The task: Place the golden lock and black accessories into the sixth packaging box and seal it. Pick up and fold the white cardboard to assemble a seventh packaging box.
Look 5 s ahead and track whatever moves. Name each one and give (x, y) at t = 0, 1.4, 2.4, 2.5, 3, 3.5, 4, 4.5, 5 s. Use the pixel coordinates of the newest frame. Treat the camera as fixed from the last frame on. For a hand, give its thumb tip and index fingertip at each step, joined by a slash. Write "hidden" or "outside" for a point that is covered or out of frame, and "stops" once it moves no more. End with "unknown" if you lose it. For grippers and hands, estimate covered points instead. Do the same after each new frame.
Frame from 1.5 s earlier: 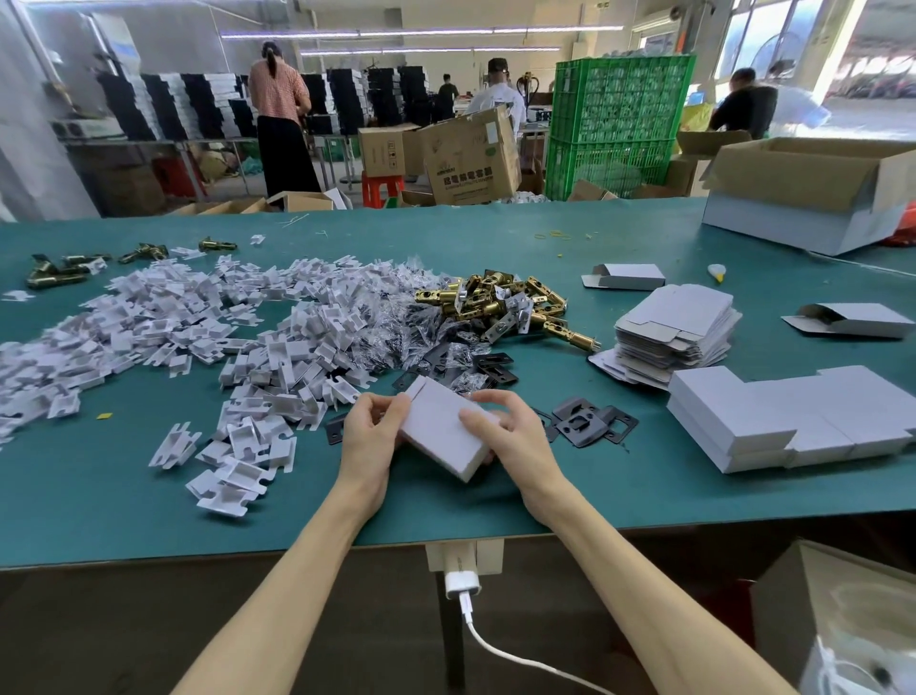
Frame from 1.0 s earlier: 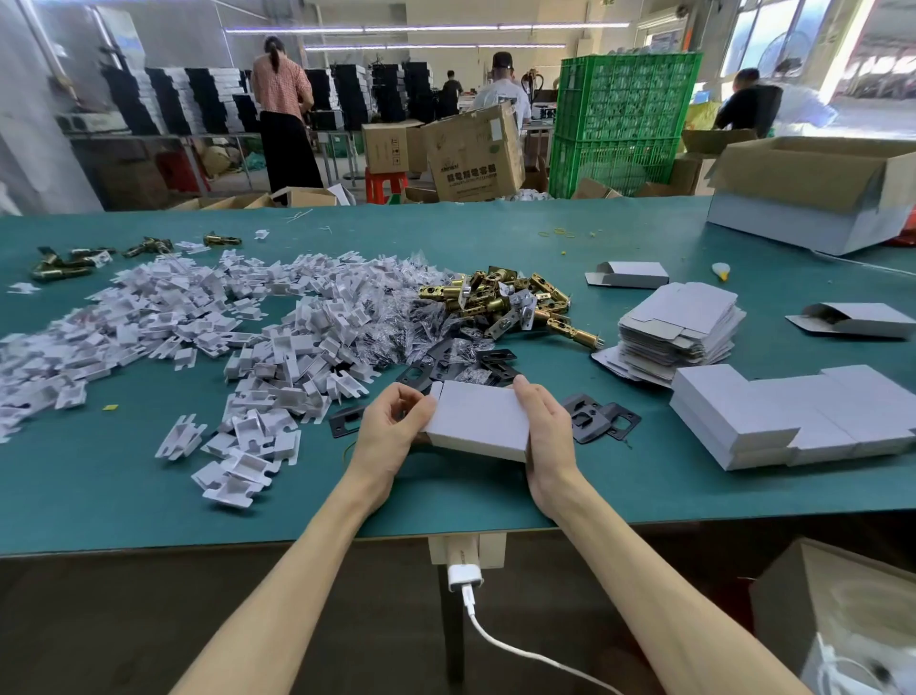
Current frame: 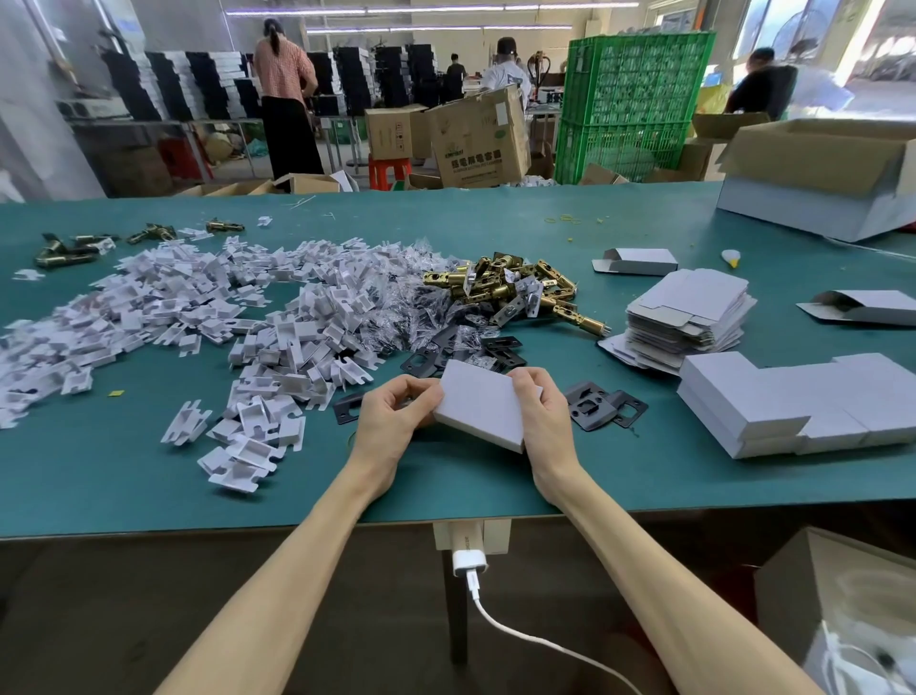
assembled white cardboard box: (481, 406) (473, 408) (715, 359) (733, 371) stops
white cardboard box blank: (691, 294) (691, 294) (691, 294) (691, 294) (697, 290) (694, 284) (469, 354) (431, 367) (400, 366)
left hand: (438, 391)/(442, 390) (435, 395)/(444, 373) (438, 404)/(461, 393) (440, 406)/(462, 394) (439, 407)/(464, 398) (440, 408)/(466, 401) (448, 384)/(462, 390) (431, 372)/(432, 365) (408, 364)/(420, 354)
right hand: (517, 368)/(504, 386) (448, 427)/(490, 368) (684, 358)/(739, 342) (668, 343)/(713, 324) (644, 326)/(678, 311) (670, 286)/(668, 300) (533, 355)/(517, 356) (492, 402)/(497, 385) (472, 391)/(474, 383)

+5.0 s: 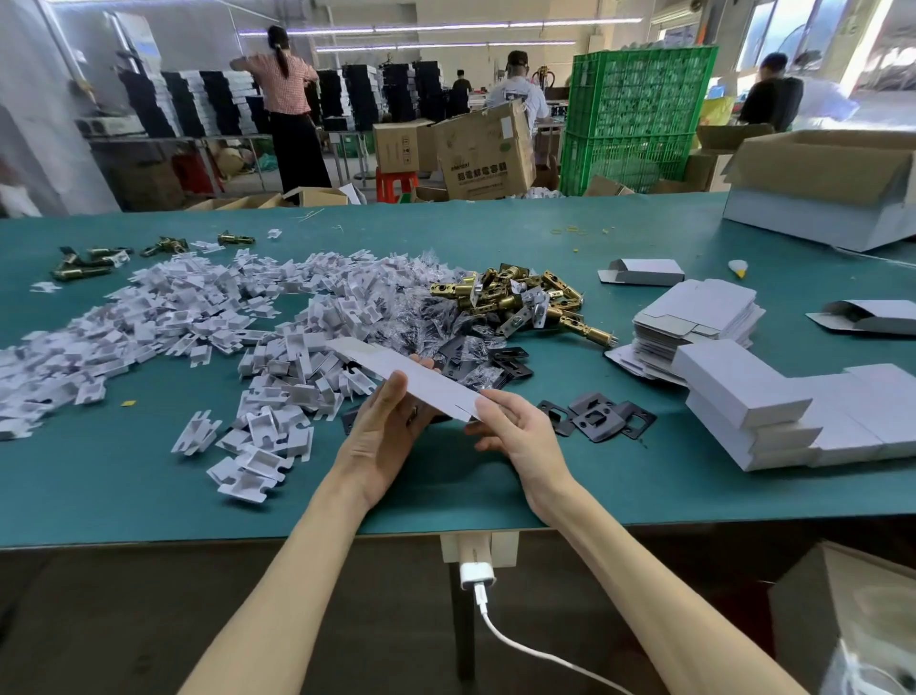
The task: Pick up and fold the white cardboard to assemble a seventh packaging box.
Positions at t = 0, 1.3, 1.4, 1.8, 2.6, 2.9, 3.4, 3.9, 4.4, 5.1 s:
white cardboard box blank: (406, 377) (423, 396) (423, 402) (427, 409) (418, 413) (416, 416) (421, 420) (448, 406) (457, 426) (464, 441)
left hand: (414, 375)/(426, 365) (452, 396)/(440, 384) (449, 392)/(442, 380) (444, 391)/(456, 376) (404, 376)/(443, 401) (397, 372)/(449, 403) (404, 373)/(443, 384) (434, 385)/(451, 400) (444, 409)/(442, 397) (449, 398)/(459, 390)
right hand: (477, 401)/(479, 393) (473, 415)/(482, 391) (469, 422)/(474, 388) (462, 420)/(476, 398) (442, 423)/(447, 419) (435, 429)/(444, 408) (432, 439)/(437, 399) (466, 409)/(452, 419) (481, 404)/(474, 414) (461, 412)/(497, 360)

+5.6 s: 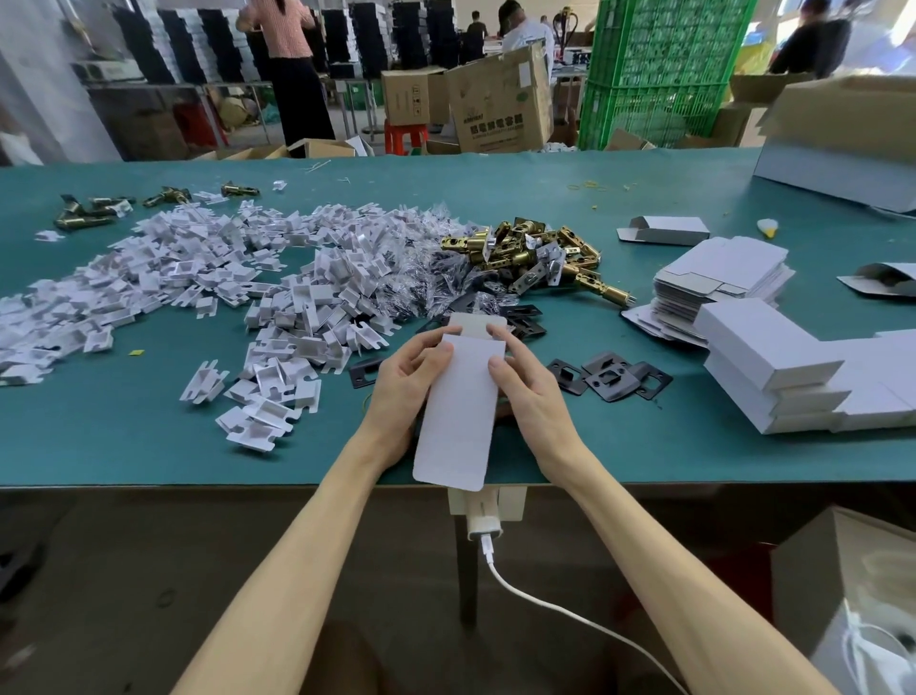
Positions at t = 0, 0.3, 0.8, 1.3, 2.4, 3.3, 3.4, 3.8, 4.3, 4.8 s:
white cardboard box blank: (461, 401) (479, 420) (484, 425) (483, 426) (460, 391) (480, 347) (488, 346) (502, 342) stops
left hand: (449, 346)/(460, 335) (453, 351)/(469, 360) (458, 354)/(476, 362) (460, 354)/(479, 357) (429, 349)/(434, 342) (406, 341)/(408, 356) (407, 331)/(418, 353) (429, 340)/(430, 347) (428, 346)/(434, 338) (427, 347)/(433, 346)
right hand: (492, 357)/(490, 326) (499, 355)/(482, 362) (504, 353)/(485, 365) (506, 355)/(485, 360) (494, 348)/(495, 346) (506, 343)/(488, 345) (511, 346)/(495, 345) (520, 339)/(511, 343) (516, 342)/(513, 342) (510, 354)/(511, 347)

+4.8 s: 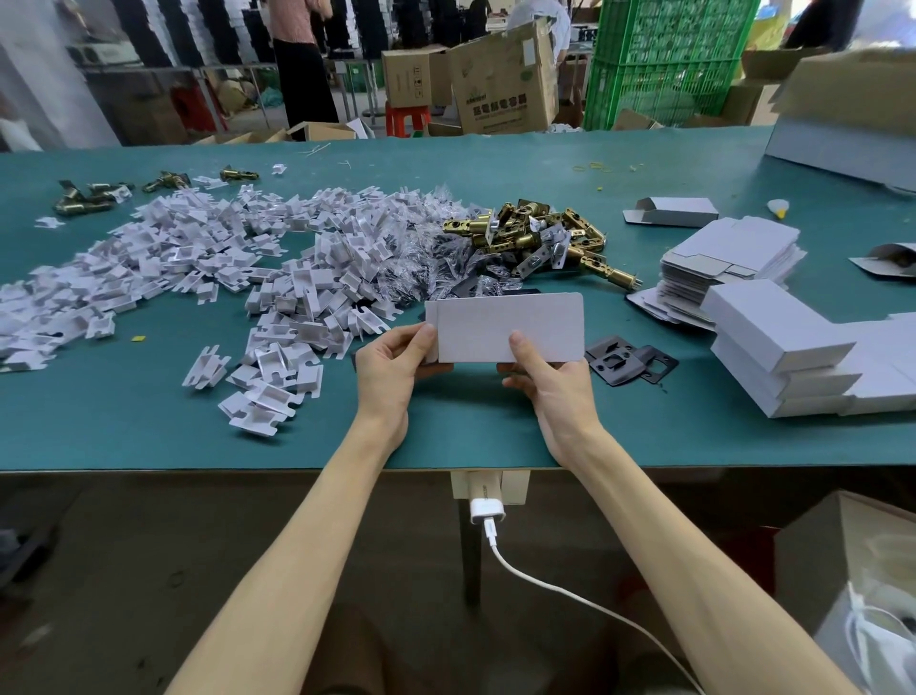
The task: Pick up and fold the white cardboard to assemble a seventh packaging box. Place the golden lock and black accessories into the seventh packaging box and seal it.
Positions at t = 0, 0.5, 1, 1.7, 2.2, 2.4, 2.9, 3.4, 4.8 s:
white cardboard box blank: (507, 328) (502, 330) (505, 328) (503, 331) (469, 318) (483, 340) (497, 321) (465, 320) (468, 320)
golden lock latch: (611, 274) (611, 274) (611, 274) (611, 274) (611, 274) (611, 274) (611, 274) (611, 274) (576, 292)
left hand: (430, 332)/(435, 331) (421, 324)/(426, 348) (431, 326)/(429, 297) (446, 338)/(451, 308) (404, 321)/(425, 320) (418, 322)/(440, 326) (448, 320)/(468, 345) (454, 324)/(456, 328) (476, 324)/(473, 311)
right hand: (513, 337)/(514, 331) (509, 339)/(511, 329) (513, 337)/(512, 329) (501, 341)/(504, 332) (472, 365)/(509, 306) (470, 378)/(510, 295) (478, 347)/(490, 318) (489, 338)/(495, 322) (599, 298)/(598, 296)

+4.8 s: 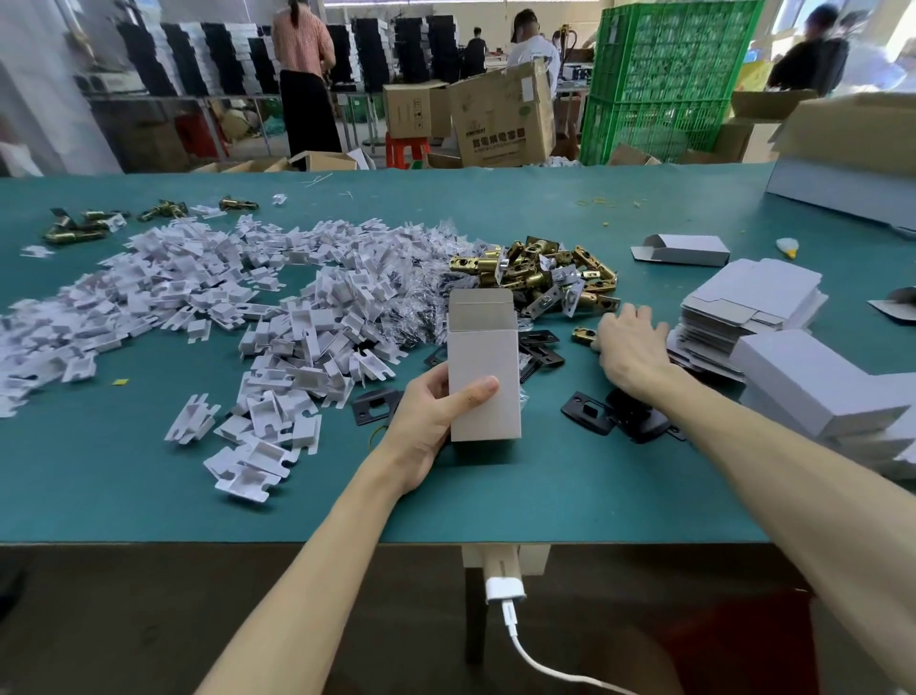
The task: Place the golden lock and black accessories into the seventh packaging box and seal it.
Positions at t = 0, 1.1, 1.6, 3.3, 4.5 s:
white cardboard box blank: (484, 373) (489, 389) (485, 394) (500, 401) (502, 376)
golden lock latch: (595, 338) (484, 308) hidden hidden hidden
left hand: (494, 379)/(488, 361) (500, 400)/(497, 369) (500, 399)/(495, 380) (500, 415)/(501, 389) (472, 433)/(478, 414)
right hand: (617, 343)/(616, 340) (466, 324)/(480, 290) (460, 327)/(469, 324) (407, 326)/(403, 294) (385, 374)/(376, 372)

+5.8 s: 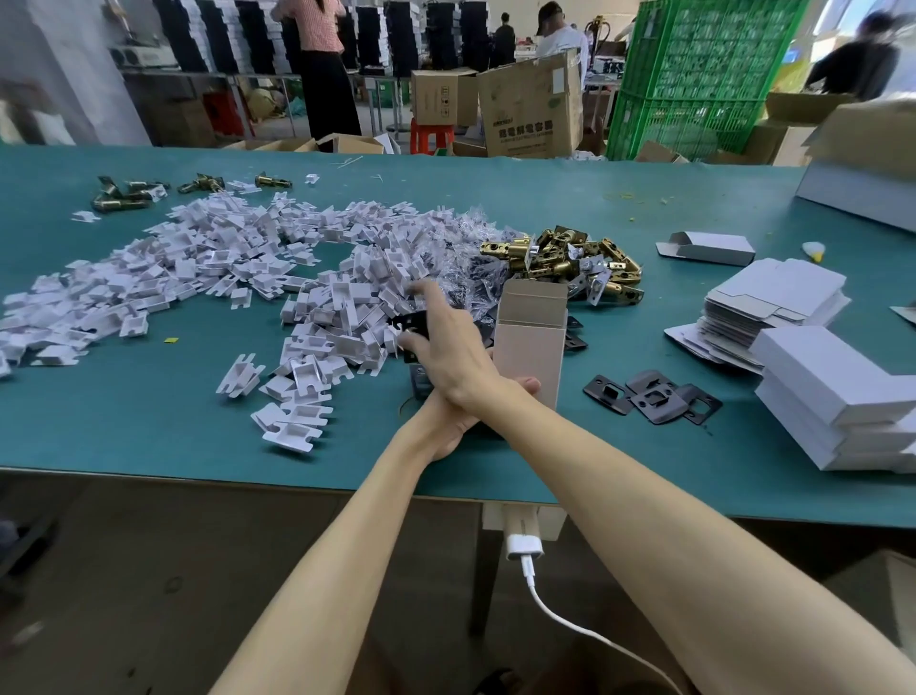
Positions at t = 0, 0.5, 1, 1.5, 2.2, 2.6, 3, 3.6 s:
black metal strike plate: (411, 324) (510, 232) (534, 311) hidden hidden hidden hidden hidden
left hand: (521, 401)/(527, 382) (533, 382)/(531, 356) (535, 381)/(532, 355) (534, 380)/(531, 355) (531, 384)/(529, 365) (516, 376)/(518, 360) (529, 377)/(523, 355) (529, 377)/(524, 353)
right hand: (402, 335)/(413, 300) (497, 247)/(503, 229) (534, 300)/(537, 289) (529, 312)/(522, 324) (437, 299)/(436, 301) (446, 326)/(452, 296) (452, 306)/(426, 301) (533, 282)/(522, 266)

